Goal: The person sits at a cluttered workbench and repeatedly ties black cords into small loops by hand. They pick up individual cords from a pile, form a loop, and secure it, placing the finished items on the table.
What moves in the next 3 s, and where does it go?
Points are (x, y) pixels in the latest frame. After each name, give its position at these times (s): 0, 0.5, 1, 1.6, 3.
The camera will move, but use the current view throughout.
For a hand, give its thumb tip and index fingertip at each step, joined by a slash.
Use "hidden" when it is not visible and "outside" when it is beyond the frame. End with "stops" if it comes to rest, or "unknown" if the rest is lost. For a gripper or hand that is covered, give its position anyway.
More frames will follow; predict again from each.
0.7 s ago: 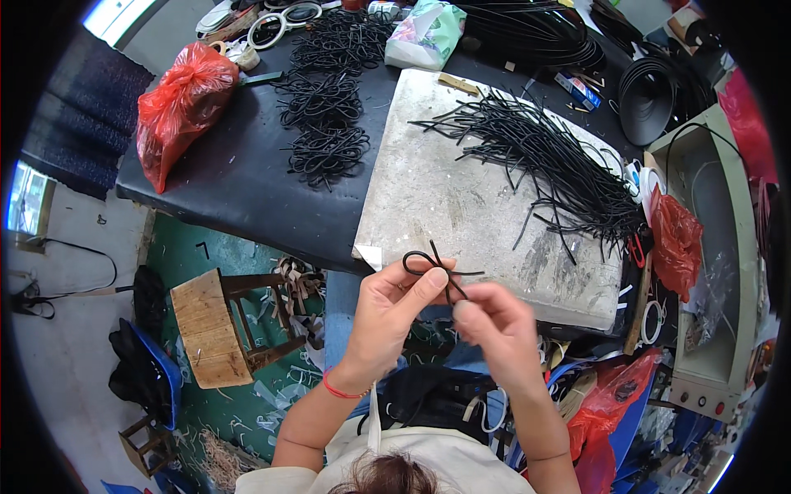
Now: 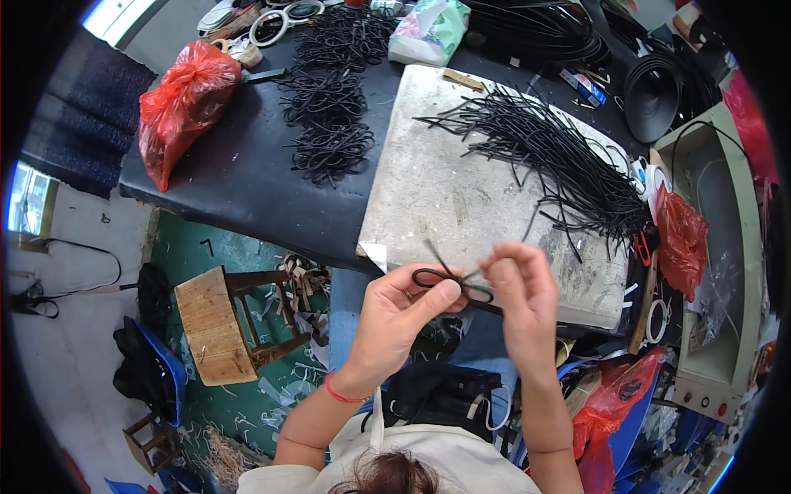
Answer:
black cord tied into a bow: (456, 282) (465, 293) (464, 295) (488, 292) (472, 284)
left hand: (451, 291)/(457, 280) (459, 304)/(466, 287) (457, 302)/(465, 289) (473, 308)/(471, 297) (468, 294)/(476, 285)
right hand: (502, 265)/(487, 269) (485, 290)/(479, 284) (486, 291)/(482, 291) (492, 271)/(494, 294) (485, 275)/(470, 276)

